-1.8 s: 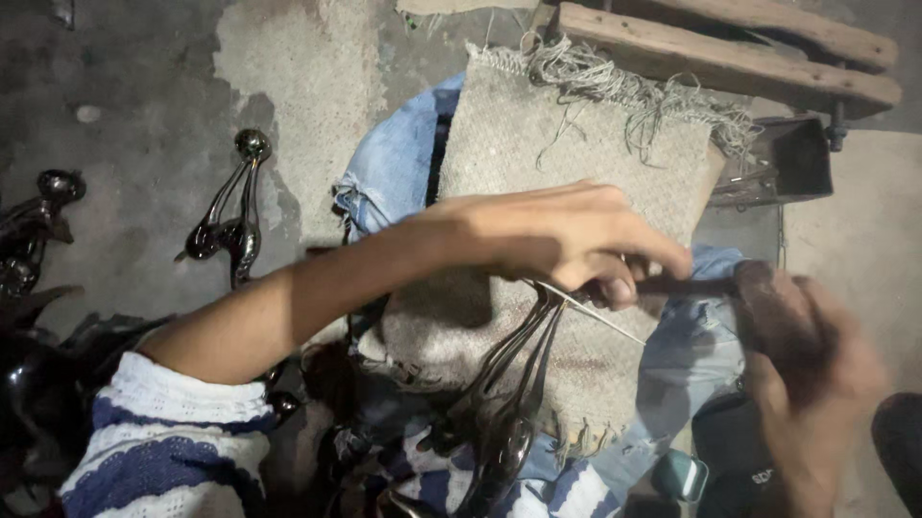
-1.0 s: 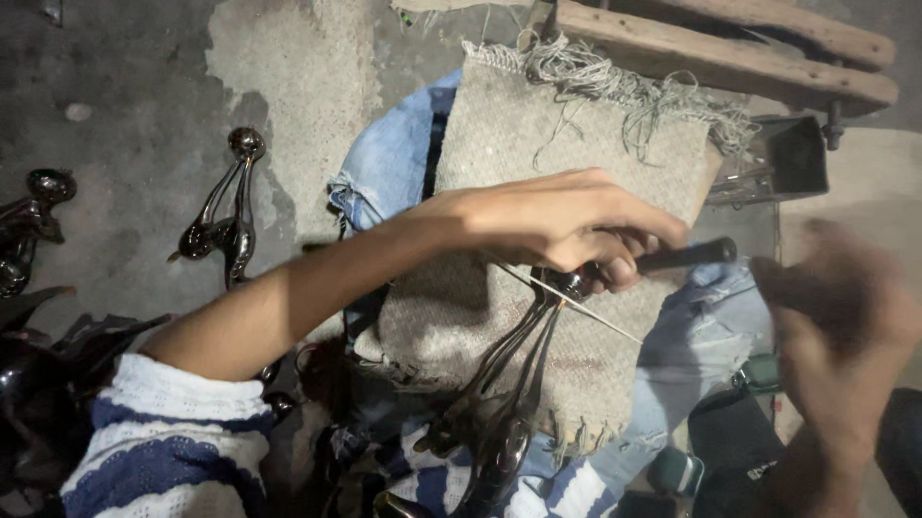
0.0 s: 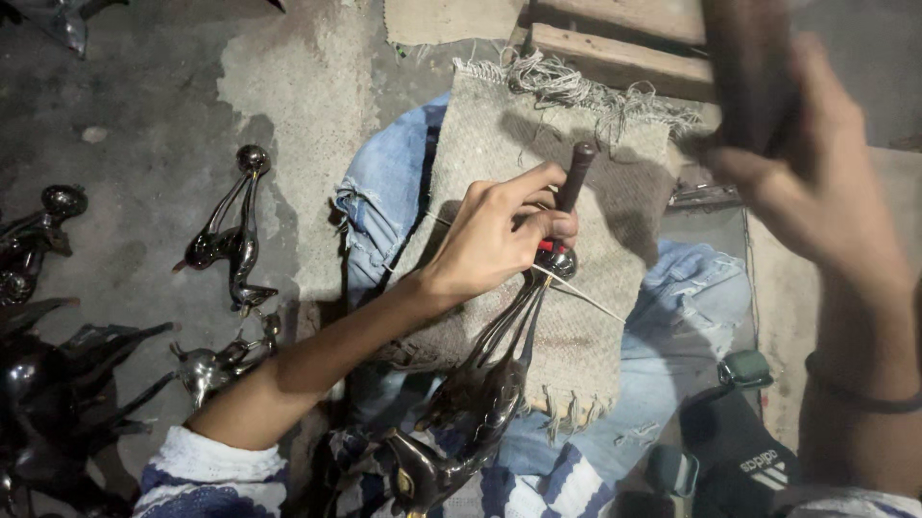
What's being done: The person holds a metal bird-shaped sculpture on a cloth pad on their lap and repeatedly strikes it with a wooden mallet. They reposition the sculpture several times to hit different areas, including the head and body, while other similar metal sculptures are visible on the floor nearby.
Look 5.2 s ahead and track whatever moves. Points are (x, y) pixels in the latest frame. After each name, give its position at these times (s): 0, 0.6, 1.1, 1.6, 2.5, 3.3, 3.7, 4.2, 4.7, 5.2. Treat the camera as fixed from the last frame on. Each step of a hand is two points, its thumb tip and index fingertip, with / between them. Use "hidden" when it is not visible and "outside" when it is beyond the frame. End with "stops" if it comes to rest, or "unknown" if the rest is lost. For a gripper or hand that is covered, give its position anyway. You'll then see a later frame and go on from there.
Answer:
dark metal chisel: (569, 194) (580, 195) (606, 224) (603, 224) (597, 208) (553, 198) (529, 203) (523, 170) (586, 221) (586, 219)
flat wooden mallet stick: (749, 69) (688, 168) (702, 201) (715, 228) (703, 174) (718, 45) (611, 152) (486, 412) (674, 298) (777, 159)
left hand: (553, 214)/(572, 195) (567, 226)/(581, 204) (575, 232)/(602, 221) (589, 241)/(602, 234) (573, 224)/(601, 210) (541, 220)/(553, 213) (543, 220)/(533, 204) (540, 207)/(531, 191) (583, 244)/(591, 224) (557, 244)/(590, 224)
right hand: (700, 155)/(731, 78) (719, 211)/(712, 140) (734, 251)/(734, 168) (724, 272)/(734, 195) (724, 218)/(713, 169) (680, 158)/(666, 89) (663, 182)/(618, 108) (541, 410)/(486, 336) (641, 306)/(664, 285) (695, 202)/(735, 157)

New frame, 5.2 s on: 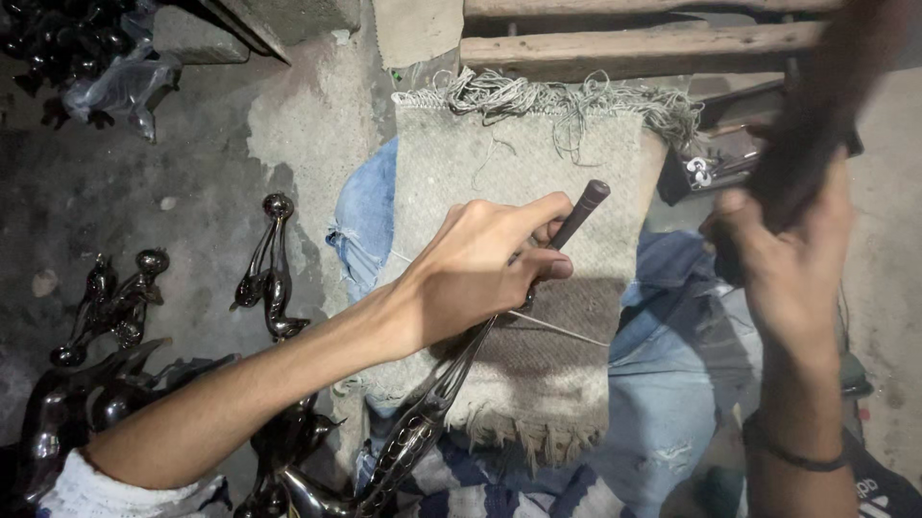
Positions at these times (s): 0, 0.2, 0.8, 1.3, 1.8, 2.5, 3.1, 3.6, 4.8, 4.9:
dark metal chisel: (568, 230) (576, 239) (593, 239) (600, 242) (592, 237) (574, 213) (612, 226) (626, 234) (554, 209) (551, 207)
flat wooden mallet stick: (810, 122) (739, 159) (723, 213) (698, 226) (710, 201) (839, 103) (744, 179) (783, 197) (751, 70) (705, 105)
left hand: (538, 260)/(573, 234) (550, 262)/(583, 229) (577, 266)/(598, 228) (587, 267)/(607, 234) (557, 246)/(603, 205) (578, 246)/(583, 201) (596, 258)/(614, 208) (610, 261)/(641, 207) (555, 237)/(558, 217) (556, 237)/(561, 224)
right hand: (707, 190)/(757, 127) (714, 216)/(753, 131) (704, 272)/(744, 197) (681, 289)/(698, 216) (729, 264)/(729, 175) (749, 176)/(802, 132) (737, 246)/(752, 163) (750, 268)/(789, 197) (724, 168)/(757, 70) (714, 192)/(707, 85)

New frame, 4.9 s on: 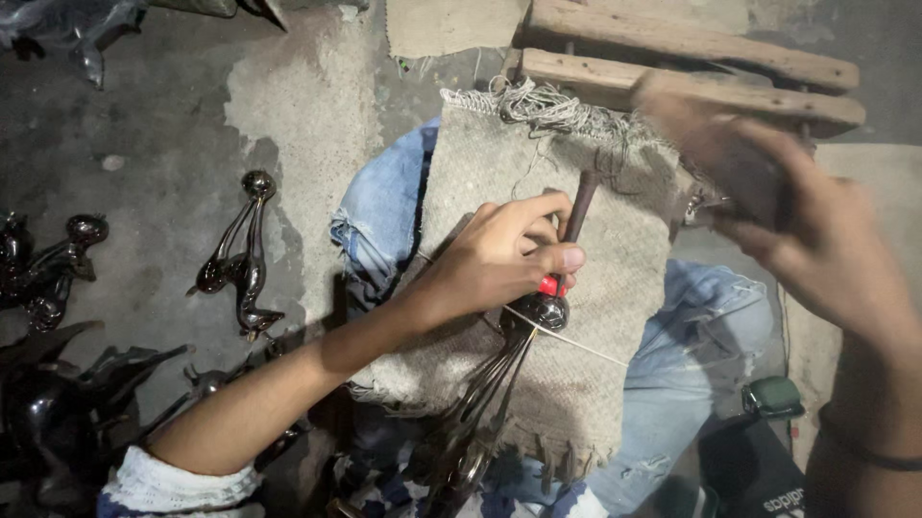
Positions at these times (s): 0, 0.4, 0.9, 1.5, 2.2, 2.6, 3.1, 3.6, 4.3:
dark metal chisel: (575, 226) (591, 234) (620, 259) (584, 237) (560, 231) (569, 235) (594, 242) (581, 241) (560, 234)
flat wooden mallet stick: (720, 151) (710, 193) (748, 218) (725, 132) (695, 91) (665, 184) (754, 122) (691, 177) (662, 115)
left hand: (584, 256)/(577, 242) (591, 268)/(595, 234) (597, 283)/(624, 261) (582, 265)/(592, 240) (567, 251)/(556, 255) (572, 261)/(566, 256) (585, 266)/(594, 257) (578, 268)/(580, 261) (567, 253)/(557, 258)
right hand: (715, 229)/(727, 133) (731, 255)/(701, 188) (711, 282)/(726, 198) (721, 215)/(722, 140) (692, 179)/(720, 80) (696, 227)/(678, 158) (738, 205)/(770, 120) (706, 237)/(689, 174) (676, 194)/(678, 107)

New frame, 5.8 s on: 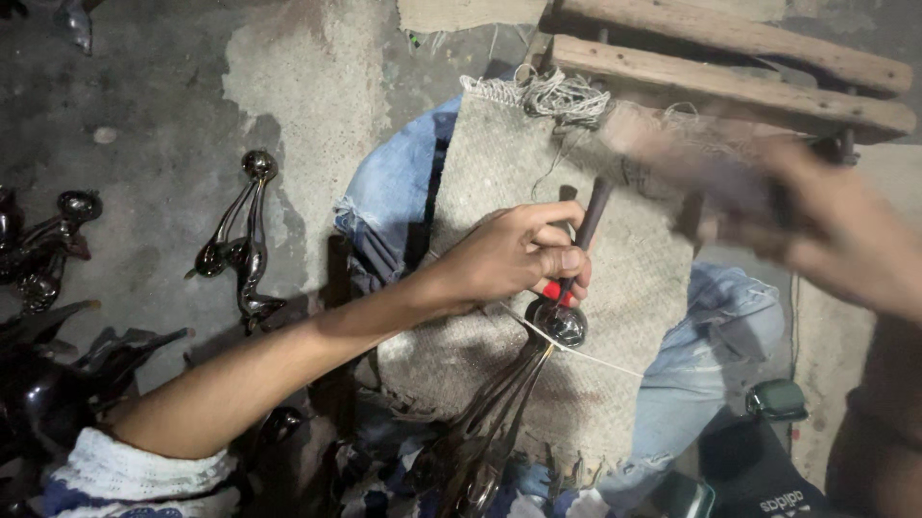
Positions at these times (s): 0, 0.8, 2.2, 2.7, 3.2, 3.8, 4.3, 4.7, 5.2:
shiny dark metal animal sculpture with ball base: (475, 449) (475, 449) (455, 443) (435, 353) (438, 309) (445, 321) (472, 272) (605, 173) (590, 223)
dark metal chisel: (585, 236) (575, 233) (242, 499) (260, 369) (291, 323) (301, 313) (251, 309) (321, 315) (477, 294)
flat wooden mallet stick: (699, 165) (682, 172) (679, 398) (675, 396) outside stops
white string loop: (555, 344) (555, 344) (555, 344) (555, 344) (555, 344) (555, 344) (555, 344) (555, 344) (529, 333)
left hand: (583, 255)/(585, 253) (577, 262)/(570, 252) (366, 485)/(307, 453) (326, 373)/(291, 363) (333, 315)/(324, 329) (338, 308)/(333, 319) (326, 318)/(308, 335) (390, 325)/(369, 337) (522, 349)/(474, 274)
right hand: (708, 236)/(705, 166) (690, 228)/(685, 149) (649, 326)/(699, 285) (649, 327)/(689, 281) (651, 357)/(685, 346) (461, 427)/(431, 402) (563, 309)/(566, 296) (739, 179)/(721, 168) (637, 290)/(654, 272)

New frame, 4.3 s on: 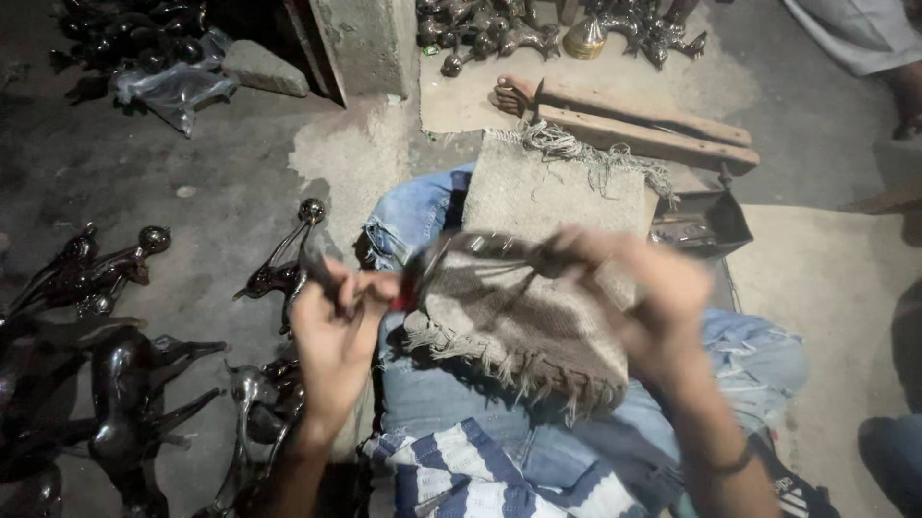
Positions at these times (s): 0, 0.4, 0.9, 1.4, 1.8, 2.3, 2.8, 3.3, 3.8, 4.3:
shiny dark metal animal sculpture with ball base: (493, 252) (579, 210) (572, 238) (573, 235) (575, 242) (579, 243) (586, 231) stops
dark metal chisel: (323, 276) (383, 272) (488, 299) (490, 292) (466, 302) (500, 331) (479, 269) (476, 204) (473, 167) (616, 257)
flat wooden mallet stick: (680, 378) (680, 378) (680, 378) (680, 378) (680, 378) (680, 378) (639, 383) (643, 388) (819, 393) (751, 337)
white string loop: (550, 274) (550, 274) (540, 282) (491, 288) (494, 305) (544, 254) (545, 272) (571, 257) (562, 261) (545, 258)
left hand: (379, 288)/(361, 306) (436, 277)/(414, 300) (528, 345)/(485, 284) (530, 327)/(501, 285) (500, 321)/(484, 293) (533, 343)/(516, 300) (519, 286)/(503, 257) (513, 220)/(492, 222) (510, 191)/(492, 177) (600, 294)/(618, 268)
right hand: (562, 261)/(565, 242) (667, 192)/(655, 191) (614, 288)/(625, 276) (550, 382)/(545, 341) (538, 369)/(542, 355) (618, 287)/(623, 269) (616, 387)/(615, 353) (608, 402)/(615, 371) (788, 448)/(835, 419) (690, 362)/(716, 347)

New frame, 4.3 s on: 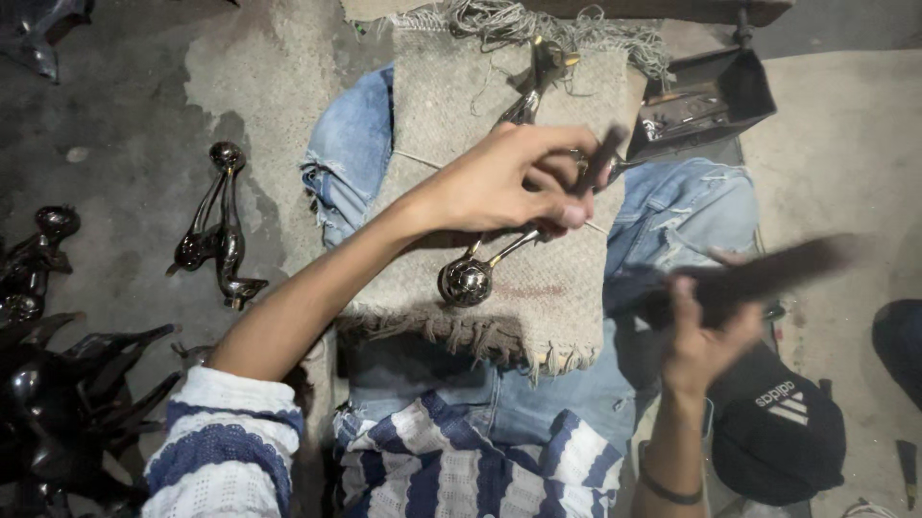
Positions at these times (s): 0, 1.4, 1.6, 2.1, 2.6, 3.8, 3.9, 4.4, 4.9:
dark metal chisel: (594, 170) (601, 182) (596, 180) (599, 186) (594, 181) (582, 184) (582, 182) (593, 191) (589, 204)
flat wooden mallet stick: (756, 281) (867, 180) (774, 192) (807, 199) (700, 189) (694, 183) (800, 159) (747, 200) (711, 195)
left hand: (575, 219)/(597, 183) (575, 207)/(612, 167) (568, 202)/(604, 162) (573, 204)/(614, 169) (568, 202)/(599, 169) (561, 203)/(587, 173) (558, 196)/(585, 170) (562, 208)/(598, 169) (567, 221)/(604, 185)
right hand: (688, 277)/(719, 255) (736, 225)/(779, 147) (728, 215)/(756, 135) (732, 224)/(759, 144) (713, 204)/(736, 141) (705, 208)/(714, 132) (708, 201)/(745, 121) (743, 220)/(789, 155) (730, 220)/(732, 195)

